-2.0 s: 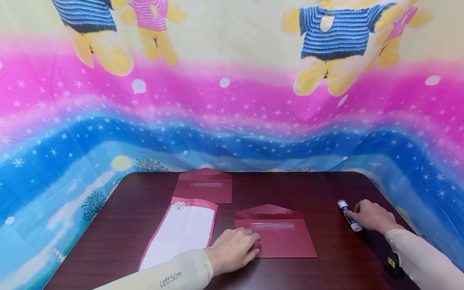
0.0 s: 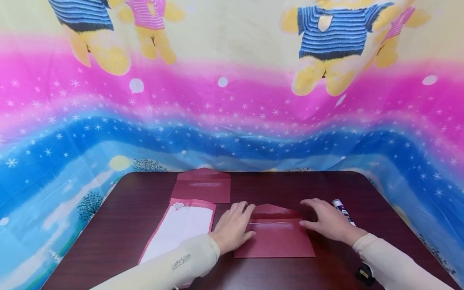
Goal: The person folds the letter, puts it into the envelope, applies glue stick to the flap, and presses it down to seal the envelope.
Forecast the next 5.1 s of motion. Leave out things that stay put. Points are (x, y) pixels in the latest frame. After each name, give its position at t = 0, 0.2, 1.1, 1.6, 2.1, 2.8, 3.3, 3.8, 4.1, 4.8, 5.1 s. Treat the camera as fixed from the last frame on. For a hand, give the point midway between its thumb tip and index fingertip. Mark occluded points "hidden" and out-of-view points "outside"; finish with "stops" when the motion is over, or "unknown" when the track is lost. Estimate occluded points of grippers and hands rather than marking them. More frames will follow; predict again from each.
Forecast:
left hand: (257, 221) (256, 220) (261, 233) (268, 234) (280, 242) (262, 244) (253, 249) (253, 248) (253, 248) (255, 246) (256, 242)
right hand: (303, 214) (296, 218) (287, 232) (285, 237) (284, 237) (283, 236) (274, 237) (263, 246) (283, 241) (294, 236) (294, 236)

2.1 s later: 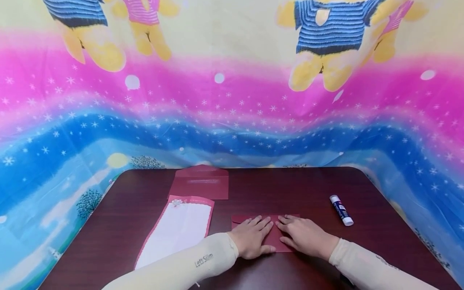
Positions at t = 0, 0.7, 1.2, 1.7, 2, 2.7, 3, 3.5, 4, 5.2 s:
red envelope: (270, 234) (269, 233) (268, 234) (267, 234) (268, 234) (267, 234) (267, 234) (268, 233) (268, 233) (265, 211)
left hand: (277, 238) (259, 240) (251, 245) (251, 245) (251, 245) (253, 243) (254, 238) (254, 238) (257, 256) (257, 233)
right hand: (281, 233) (281, 232) (272, 233) (261, 242) (280, 237) (291, 232) (291, 232) (292, 233) (289, 256) (284, 233)

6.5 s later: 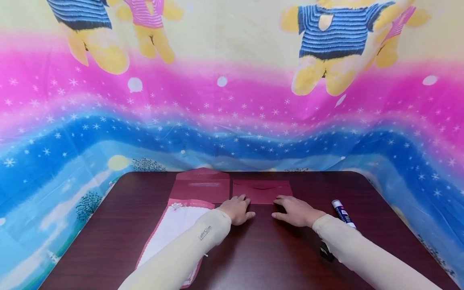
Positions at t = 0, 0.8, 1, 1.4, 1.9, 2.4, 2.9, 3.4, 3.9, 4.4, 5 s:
white letter with pink border: (177, 231) (177, 231) (177, 231) (177, 231) (177, 231) (177, 231) (176, 243) (177, 248) (199, 246) (221, 231) (230, 228)

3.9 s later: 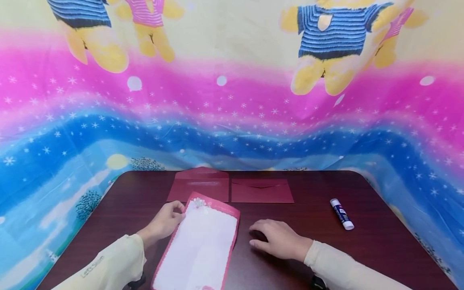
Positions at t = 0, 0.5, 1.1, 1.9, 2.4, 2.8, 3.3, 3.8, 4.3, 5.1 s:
white letter with pink border: (200, 244) (223, 229) (232, 225) (239, 244) (246, 255) (245, 262) (237, 232) (239, 227) (242, 234) (247, 253)
left hand: (186, 216) (199, 204) (216, 211) (219, 226) (226, 236) (240, 252) (224, 228) (224, 223) (227, 230) (236, 253)
right hand: (251, 238) (251, 234) (256, 224) (261, 219) (257, 219) (249, 226) (267, 209) (253, 225) (256, 223) (252, 224)

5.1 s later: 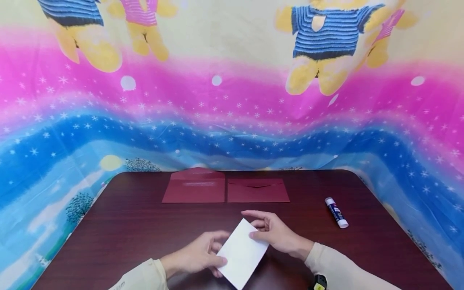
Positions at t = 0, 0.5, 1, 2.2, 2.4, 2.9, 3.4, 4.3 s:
red envelope: (195, 186) (195, 186) (195, 186) (197, 187) (196, 187) (187, 186) (187, 186) (197, 204)
white letter with pink border: (242, 253) (235, 238) (244, 231) (244, 230) (246, 230) (245, 231) (245, 230) (249, 230)
left hand: (232, 253) (233, 245) (201, 207) (169, 200) (168, 199) (158, 186) (169, 186) (179, 194)
right hand: (248, 224) (245, 236) (254, 228) (253, 226) stops

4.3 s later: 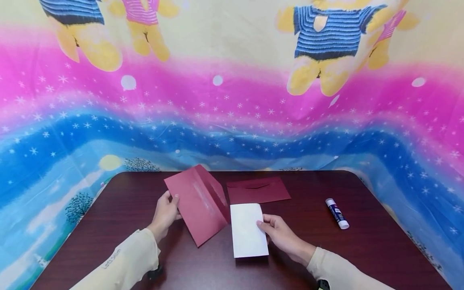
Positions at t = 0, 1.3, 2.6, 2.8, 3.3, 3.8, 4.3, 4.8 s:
red envelope: (198, 205) (224, 224) (231, 235) (229, 230) (233, 233) (233, 228) (234, 228) (238, 225)
white letter with pink border: (249, 230) (255, 224) (257, 227) (255, 223) (255, 223) (253, 221) (253, 222) (255, 227)
left hand: (180, 194) (210, 206) (218, 216) (217, 215) (221, 217) (226, 216) (224, 220) (228, 218)
right hand: (256, 224) (261, 217) (262, 219) (265, 215) (261, 218) (260, 218) (258, 219) (255, 220)

